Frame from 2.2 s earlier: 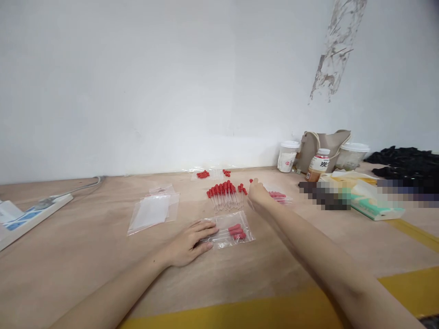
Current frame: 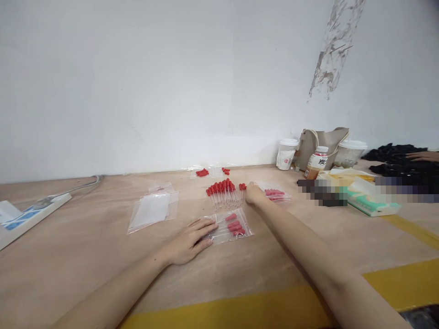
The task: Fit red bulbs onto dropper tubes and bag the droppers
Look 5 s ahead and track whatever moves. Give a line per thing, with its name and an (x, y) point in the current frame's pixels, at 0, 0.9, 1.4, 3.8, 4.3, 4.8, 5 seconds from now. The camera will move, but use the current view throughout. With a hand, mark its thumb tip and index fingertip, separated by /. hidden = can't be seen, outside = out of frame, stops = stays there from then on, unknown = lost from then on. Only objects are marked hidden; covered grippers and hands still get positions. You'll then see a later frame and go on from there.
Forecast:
clear zip bag: (227, 227) (228, 228) (229, 228) (265, 192) (271, 194) stops
clear zip bag: (150, 211) (150, 211) (150, 211) (150, 208) (155, 208) (233, 236) (235, 235)
red-bulb dropper: (244, 194) (252, 206) (232, 216) hidden hidden hidden hidden
red-bulb dropper: hidden (246, 192) (246, 192) (246, 192) (243, 191) (259, 199) (262, 207)
left hand: (212, 241)/(221, 226) (211, 240)/(220, 225) (211, 240)/(220, 223) (168, 209)/(152, 206) (166, 210)/(162, 214) (210, 246)/(220, 227) (212, 248)/(221, 228)
right hand: (248, 195)/(248, 188) (253, 202)/(259, 197) (242, 215)/(243, 211) (260, 193)/(261, 193) (237, 189)/(239, 185) (256, 199)/(263, 184) (259, 208)/(265, 193)

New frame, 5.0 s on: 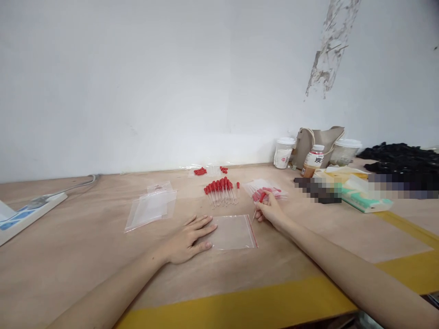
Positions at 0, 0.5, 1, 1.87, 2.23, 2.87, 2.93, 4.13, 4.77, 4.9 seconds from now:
clear zip bag: (232, 232) (230, 228) (230, 227) (231, 225) (231, 226) (230, 225) (232, 226) (231, 225) stops
red-bulb dropper: (259, 205) (258, 208) (257, 207) (240, 219) (241, 218) (230, 223) (229, 223) (226, 220) stops
red-bulb dropper: (239, 191) (239, 191) (239, 191) (239, 191) (239, 191) (239, 191) (239, 191) (244, 190) (251, 205) (250, 205)
right hand: (256, 206)/(262, 191) (256, 207)/(262, 190) (254, 206)/(262, 191) (248, 222)/(247, 217) (250, 221)/(248, 217) (239, 220)/(239, 221) (239, 222)/(241, 220) (239, 188)/(240, 177) (249, 205)/(255, 197) (250, 203)/(258, 197)

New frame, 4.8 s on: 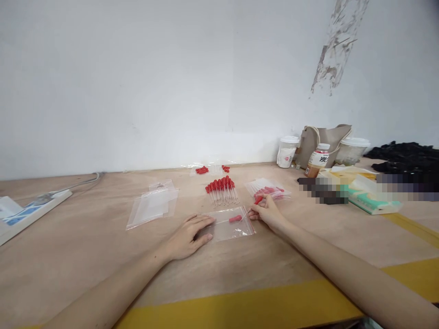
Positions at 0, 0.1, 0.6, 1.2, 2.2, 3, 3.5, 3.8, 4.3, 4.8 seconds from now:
red-bulb dropper: (252, 205) (252, 204) (239, 217) (227, 228) stops
red-bulb dropper: hidden hidden hidden hidden (232, 184) (257, 203) (258, 207) (244, 213) (231, 218) (225, 218)
right hand: (250, 204)/(257, 196) (252, 203)/(260, 197) (247, 218)/(247, 214) (246, 204)/(247, 204) (228, 174)/(228, 175) (265, 190)/(266, 193) (265, 192)/(267, 196) (252, 206)/(257, 206) (241, 218)/(240, 216) (243, 196)/(241, 196)

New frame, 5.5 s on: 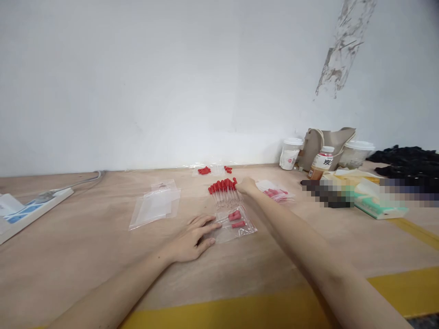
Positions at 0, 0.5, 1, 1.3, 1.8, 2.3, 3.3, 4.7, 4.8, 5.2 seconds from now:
red-bulb dropper: (237, 187) (265, 202) (260, 208) (251, 212) (236, 220) (230, 223) stops
red-bulb dropper: hidden hidden hidden hidden hidden hidden (243, 190) (247, 224) stops
right hand: (236, 186)/(237, 188) (260, 201)/(270, 189) (259, 205)/(264, 198) (252, 210)/(257, 205) (246, 222)/(242, 215) (246, 214)/(247, 212) (245, 188)/(246, 179) (254, 219)/(254, 219) stops

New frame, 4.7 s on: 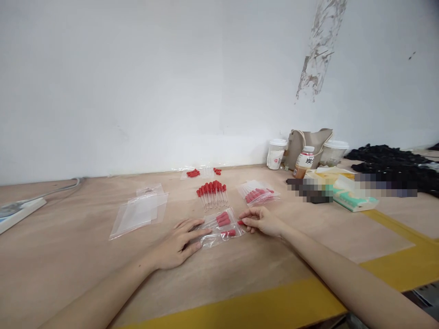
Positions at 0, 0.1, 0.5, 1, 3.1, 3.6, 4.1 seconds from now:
clear zip bag: (220, 228) (221, 228) (220, 228) (221, 229) (250, 195) stops
clear zip bag: (134, 218) (134, 218) (134, 218) (134, 218) (135, 212) (220, 245) (218, 236)
left hand: (200, 244)/(212, 231) (200, 243)/(212, 231) (201, 244)/(212, 230) (200, 243)/(212, 229) (154, 211)/(153, 212) (200, 253)/(208, 228) (202, 251)/(210, 231)
right hand: (241, 220)/(242, 220) (241, 221)/(242, 219) (239, 222)/(239, 217) (236, 228)/(235, 226) (258, 200)/(264, 196) (231, 194)/(231, 198) unknown

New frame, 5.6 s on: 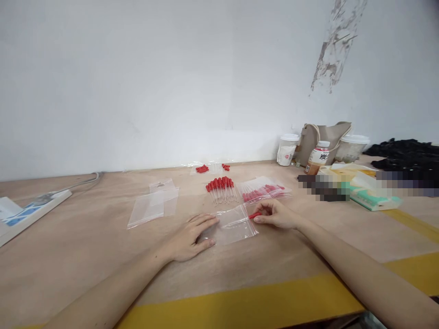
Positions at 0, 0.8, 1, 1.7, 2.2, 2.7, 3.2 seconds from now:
red-bulb dropper: (246, 218) (233, 225) (234, 225) (230, 223) stops
red-bulb dropper: hidden hidden hidden hidden (234, 186) (243, 181) (264, 197)
right hand: (255, 220)/(256, 217) (242, 227)/(242, 225) (243, 229)/(243, 221) (251, 203)/(251, 202) (232, 187)/(235, 179) (239, 180)/(244, 168) (262, 193)/(270, 182)

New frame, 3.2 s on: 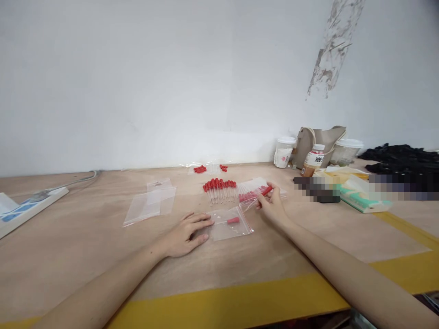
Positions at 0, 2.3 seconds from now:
red-bulb dropper: (259, 197) (234, 218)
right hand: (257, 194)/(266, 183) (239, 208)/(234, 214)

